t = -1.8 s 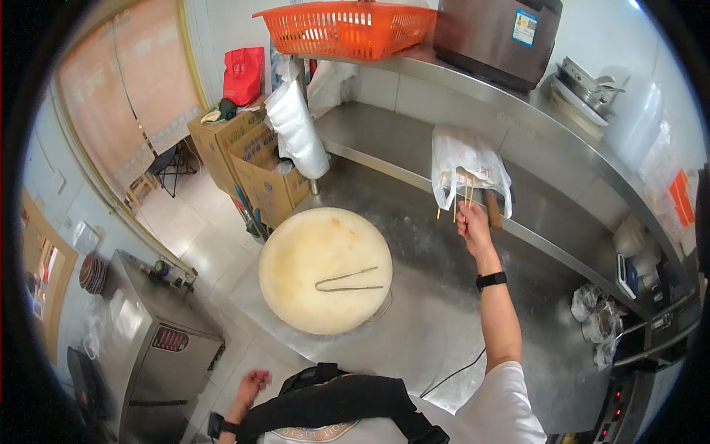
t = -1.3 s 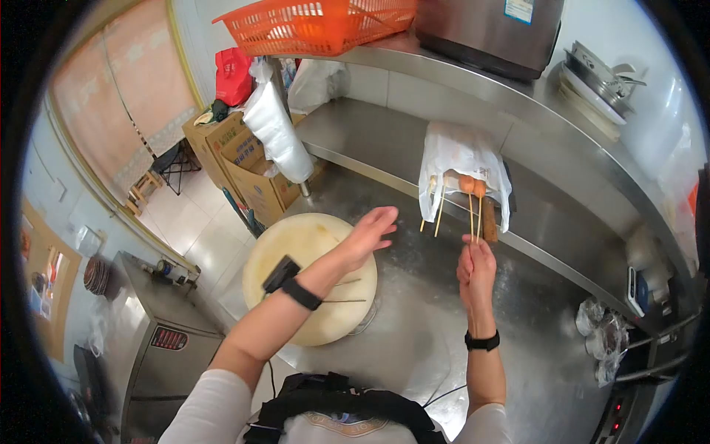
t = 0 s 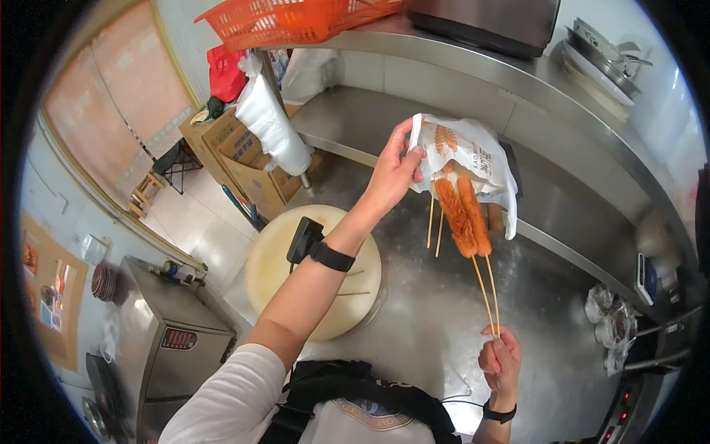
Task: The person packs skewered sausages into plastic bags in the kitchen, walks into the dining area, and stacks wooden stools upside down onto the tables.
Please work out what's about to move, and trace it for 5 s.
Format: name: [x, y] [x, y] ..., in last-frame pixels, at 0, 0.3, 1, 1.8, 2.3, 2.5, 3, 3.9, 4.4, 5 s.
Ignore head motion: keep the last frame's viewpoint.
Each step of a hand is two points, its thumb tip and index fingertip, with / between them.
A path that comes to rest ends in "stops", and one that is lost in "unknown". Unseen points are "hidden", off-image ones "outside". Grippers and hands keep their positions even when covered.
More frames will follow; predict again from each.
pair of fried sausage skewers: [465, 222] [463, 265] [418, 208] [331, 189] [313, 154] [334, 130] [348, 94] [269, 179] [127, 302] [106, 335]
white plastic bag with skewer packet: [466, 161] [445, 166] [436, 170] [436, 170] [445, 163] [445, 158] [443, 155] [432, 169] stops
left hand: [421, 150]/[419, 124] [402, 157]/[402, 131] [394, 322]/[411, 311] [348, 290]/[352, 303] [337, 253]/[334, 268] [379, 231]/[364, 241] [413, 197]/[398, 195] [326, 269]/[332, 276] [170, 341]/[181, 342] [130, 370]/[126, 364]
right hand: [496, 339]/[486, 334] [503, 396]/[488, 393] [434, 376]/[424, 366] [438, 268]/[437, 267] [443, 217]/[435, 222] [443, 218]/[435, 222] [427, 209]/[421, 210] [351, 320]/[350, 314] [198, 355]/[199, 356] [130, 360]/[134, 366]

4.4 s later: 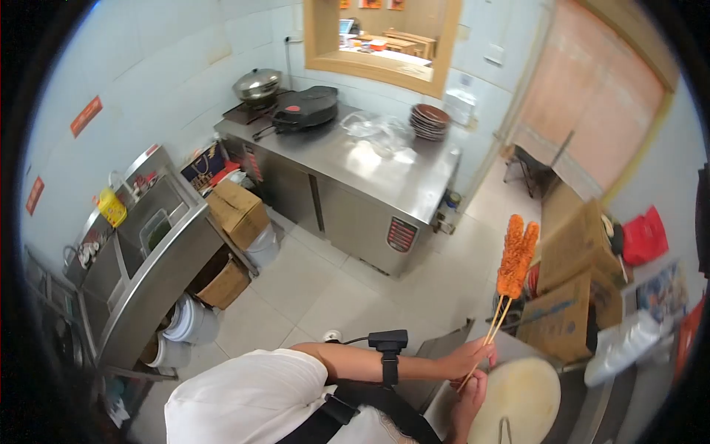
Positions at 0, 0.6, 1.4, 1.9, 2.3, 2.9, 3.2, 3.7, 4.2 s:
pair of fried sausage skewers: [516, 261] [406, 152] [433, 140] [426, 134] [425, 144] [419, 66] [408, 38] [402, 30] [403, 58]
clear plastic bag: [375, 131] [375, 131] [382, 119] [404, 144] [396, 161] [384, 107] [379, 81] [386, 56] [360, 82]
clear plastic bag: [385, 137] [385, 137] [385, 137] [374, 137] [361, 104] stops
left hand: [492, 346]/[489, 357] [367, 184]/[370, 175] [391, 114]/[391, 113] [369, 139]/[369, 130] [367, 156]/[370, 155] [369, 92]/[378, 96] [345, 62]/[347, 61] [359, 76]/[359, 72] [354, 78]/[353, 83]
right hand: [476, 378]/[470, 372] [391, 199]/[386, 206] [401, 164]/[398, 169] [392, 156]/[387, 161] [383, 164]/[377, 171] [379, 105]/[385, 105] [392, 72]/[392, 76] [400, 52]/[398, 56] [380, 88]/[384, 91]

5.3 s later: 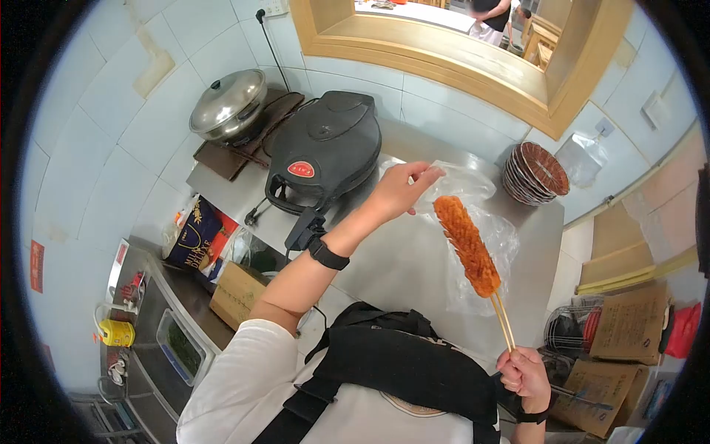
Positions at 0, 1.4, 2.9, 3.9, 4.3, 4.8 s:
pair of fried sausage skewers: [468, 249] [434, 164] [567, 313] [495, 251] [524, 243] [481, 227]
clear plastic bag: [453, 186] [443, 144] [567, 314] [495, 251] [521, 245] [478, 228]
clear plastic bag: [488, 255] [488, 255] [488, 255] [483, 238] [500, 252] [468, 224]
left hand: [436, 172]/[440, 177] [473, 212]/[481, 206] [442, 229]/[453, 206] [470, 235]/[483, 225] [455, 311]/[472, 292] [407, 197]/[412, 188]
right hand: [518, 350]/[501, 366] [469, 293]/[459, 304] [548, 338]/[540, 343] [503, 283]/[502, 288] [500, 227]/[488, 231] [509, 261]/[514, 251]

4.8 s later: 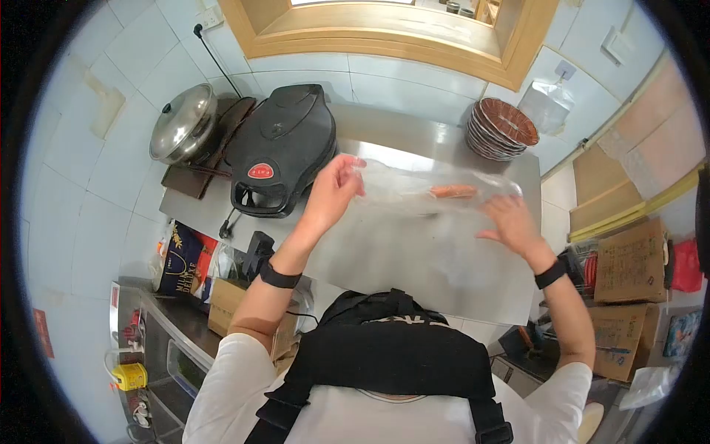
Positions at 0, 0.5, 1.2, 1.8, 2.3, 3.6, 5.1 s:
pair of fried sausage skewers: [449, 192] [443, 238] [415, 197] stops
white plastic bag with skewer packet: hidden hidden hidden hidden hidden [623, 426] outside
clear plastic bag: [446, 193] [440, 234] [423, 193] stops
clear plastic bag: [433, 191] [428, 215] [439, 184] stops
left hand: [359, 176]/[363, 165] [456, 180]/[459, 153] [407, 248]/[410, 241] [544, 375]/[545, 374] [578, 441]/[577, 440] outside/[602, 442] [592, 430]/[590, 431]
right hand: [485, 222]/[489, 210] [449, 170]/[438, 159] [528, 268]/[534, 254] unknown

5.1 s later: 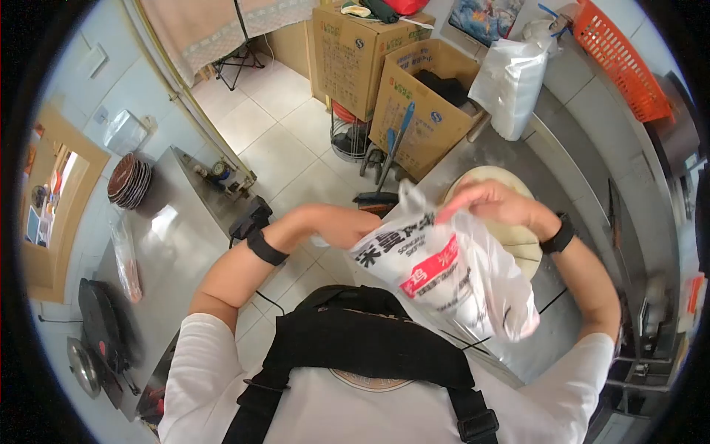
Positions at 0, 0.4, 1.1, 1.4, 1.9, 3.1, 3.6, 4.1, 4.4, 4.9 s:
white plastic bag with skewer packet: [455, 272] [481, 168] [444, 175] [413, 161] [408, 177] [609, 176] hidden hidden hidden hidden
left hand: [379, 261]/[392, 257] [391, 229]/[402, 205] [394, 240]/[399, 209] [414, 279]/[420, 241] [410, 200]/[409, 186] [414, 257]/[415, 252] [335, 294]/[337, 289] unknown
right hand: [462, 224]/[441, 216] [443, 226]/[432, 217] [404, 215]/[399, 225] [427, 216]/[420, 213] [415, 256]/[440, 228] [599, 199]/[606, 189] [505, 251]/[505, 233] unknown

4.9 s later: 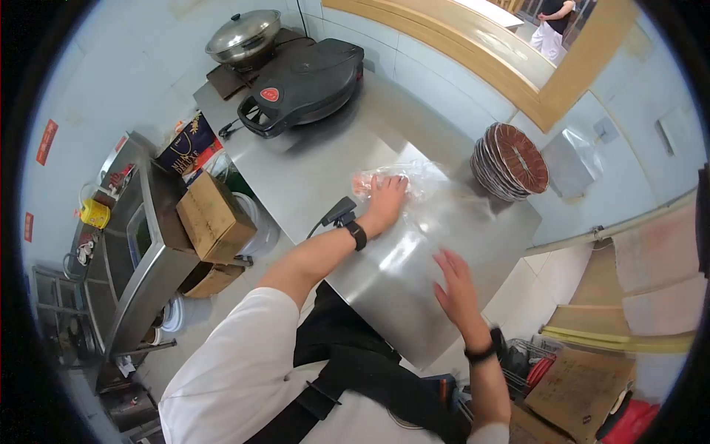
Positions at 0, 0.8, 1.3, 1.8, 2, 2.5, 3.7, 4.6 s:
pair of fried sausage skewers: [377, 183] [438, 83] [515, 50] [509, 45] stops
clear plastic bag: [384, 182] [440, 81] [511, 47] [497, 42] stops
clear plastic bag: [397, 181] [449, 86] [506, 52] [488, 41] stops
left hand: [404, 196]/[406, 181] [297, 207]/[304, 193] [285, 190]/[290, 177] [365, 220]/[378, 215] [424, 290]/[440, 287] [476, 381]/[485, 375] [625, 242]/[624, 243] [599, 137]/[595, 140]
right hand: [442, 286]/[442, 258] [462, 93]/[459, 86] [489, 45]/[501, 48] [450, 278]/[454, 267] [528, 378]/[537, 371] unknown

